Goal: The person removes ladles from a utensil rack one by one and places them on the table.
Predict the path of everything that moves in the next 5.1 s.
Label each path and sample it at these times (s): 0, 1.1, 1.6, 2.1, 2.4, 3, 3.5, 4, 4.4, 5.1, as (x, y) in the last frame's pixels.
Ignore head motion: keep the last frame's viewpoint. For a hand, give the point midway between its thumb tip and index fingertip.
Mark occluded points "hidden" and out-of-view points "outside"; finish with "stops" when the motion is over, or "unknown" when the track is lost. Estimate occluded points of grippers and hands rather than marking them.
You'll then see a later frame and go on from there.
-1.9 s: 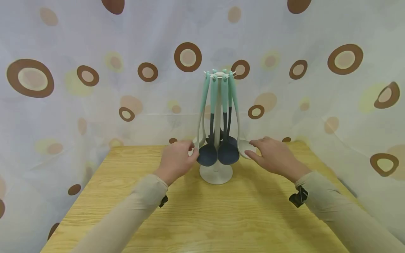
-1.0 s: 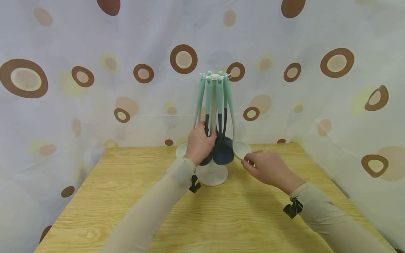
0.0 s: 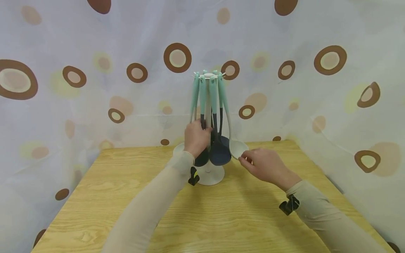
white ladle with mint handle: (228, 118) (220, 127) (219, 127) (219, 128) (219, 128) (228, 123) (246, 133) (262, 149) (268, 155) (282, 167)
white utensil rack: (209, 129) (201, 131) stops
left hand: (214, 129) (207, 131) (207, 130) (207, 132) stops
right hand: (245, 161) (239, 158) (232, 153) (224, 147) (223, 142) (231, 140) (250, 144) (262, 151) (267, 157) (280, 165)

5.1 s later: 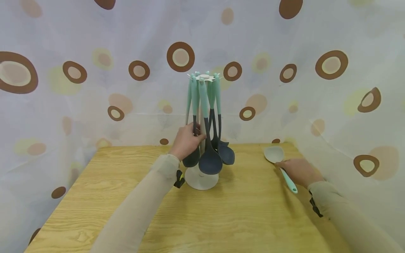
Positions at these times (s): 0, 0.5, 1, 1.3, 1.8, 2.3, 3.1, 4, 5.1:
white ladle with mint handle: (282, 169) (283, 176) (284, 181) (285, 182) (289, 178) (290, 179) (290, 178) (288, 177) (286, 175)
right hand: (280, 167) (280, 170) (280, 172) (283, 176) (285, 172) (285, 170) (285, 170) (284, 170) (224, 137)

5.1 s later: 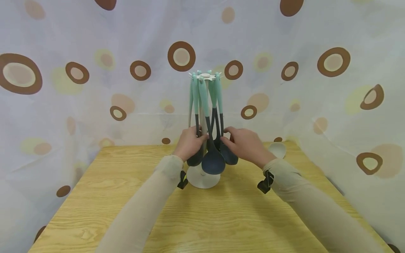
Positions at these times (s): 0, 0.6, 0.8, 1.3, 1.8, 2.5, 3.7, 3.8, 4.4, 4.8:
dark ladle with mint handle: (221, 120) (222, 120) (222, 120) (232, 115) (249, 124) (261, 151) (268, 170) (268, 172) (269, 177) (269, 177)
right hand: (226, 136) (224, 135) (226, 135) (233, 131) (250, 136) (261, 155) (267, 167) (267, 168) (272, 167) (287, 169)

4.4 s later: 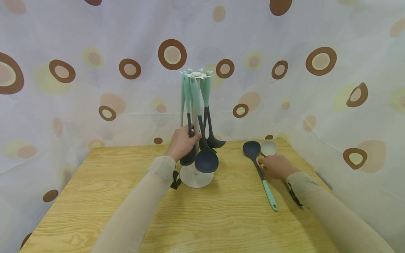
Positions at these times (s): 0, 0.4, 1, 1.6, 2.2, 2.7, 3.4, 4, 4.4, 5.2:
dark ladle with mint handle: (201, 124) (201, 124) (201, 124) (201, 124) (201, 124) (203, 124) (204, 125) (212, 126) (235, 132) (238, 158)
right hand: (263, 165) (278, 166) (278, 165) (271, 159) (233, 149) (211, 139) (210, 137) (218, 140) (235, 142) (238, 157)

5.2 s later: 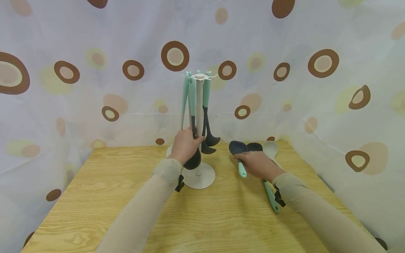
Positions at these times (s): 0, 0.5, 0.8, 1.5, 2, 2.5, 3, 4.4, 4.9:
dark ladle with mint handle: (240, 159) (240, 165) (242, 169) (245, 176) stops
right hand: (240, 158) (241, 165) (243, 167) (244, 168) (242, 163) (225, 151) (211, 131) stops

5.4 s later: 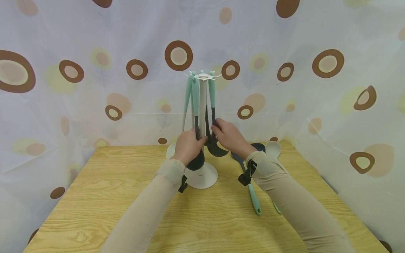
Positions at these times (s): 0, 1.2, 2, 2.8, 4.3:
dark ladle with mint handle: (213, 115) (221, 112) (228, 126) (223, 155) (231, 176)
right hand: (217, 129) (224, 123) (228, 136) (225, 160) (231, 169)

